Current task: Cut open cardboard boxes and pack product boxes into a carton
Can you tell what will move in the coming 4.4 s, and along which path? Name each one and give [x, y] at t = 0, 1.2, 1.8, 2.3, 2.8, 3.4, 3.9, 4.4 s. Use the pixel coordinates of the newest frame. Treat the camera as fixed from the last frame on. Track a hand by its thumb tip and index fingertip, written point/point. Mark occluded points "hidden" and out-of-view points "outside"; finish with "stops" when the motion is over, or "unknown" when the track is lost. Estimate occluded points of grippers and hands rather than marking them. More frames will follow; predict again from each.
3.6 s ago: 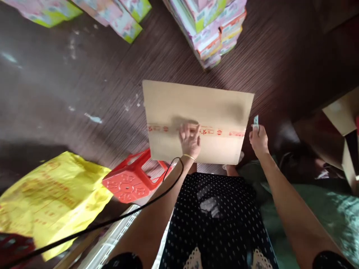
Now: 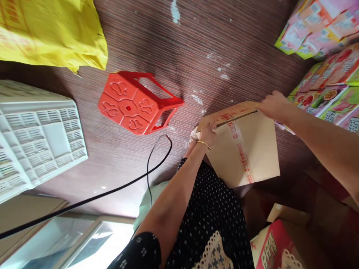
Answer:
brown cardboard box with red-printed tape: [240, 143] [246, 145] [245, 148] [245, 150] [245, 151] [244, 152] [245, 152] [247, 153]
small light-blue utility knife: hidden [247, 167] [247, 181] [255, 193] [252, 198] [255, 194] [250, 185] [245, 166]
left hand: [211, 133]/[217, 129] [223, 125]/[221, 130] [221, 127]/[220, 134] unknown
right hand: [260, 108]/[259, 111] [252, 176]/[248, 173] [251, 189]/[247, 185] [253, 194]/[248, 191] [253, 194]/[246, 195] [253, 194]/[245, 194] [247, 184]/[246, 186] [242, 165]/[241, 167]

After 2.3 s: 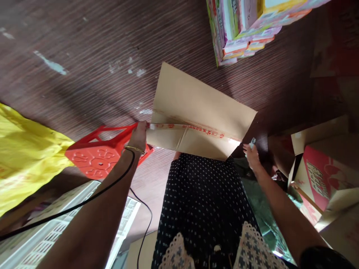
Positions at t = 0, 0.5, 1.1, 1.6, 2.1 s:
small light-blue utility knife: [252, 143] [246, 151] [243, 147] [237, 141] [217, 130]
right hand: [249, 146]/[245, 146] [242, 148]/[241, 152] [238, 149]/[238, 152] [233, 143]/[235, 145] [212, 132]/[215, 134]

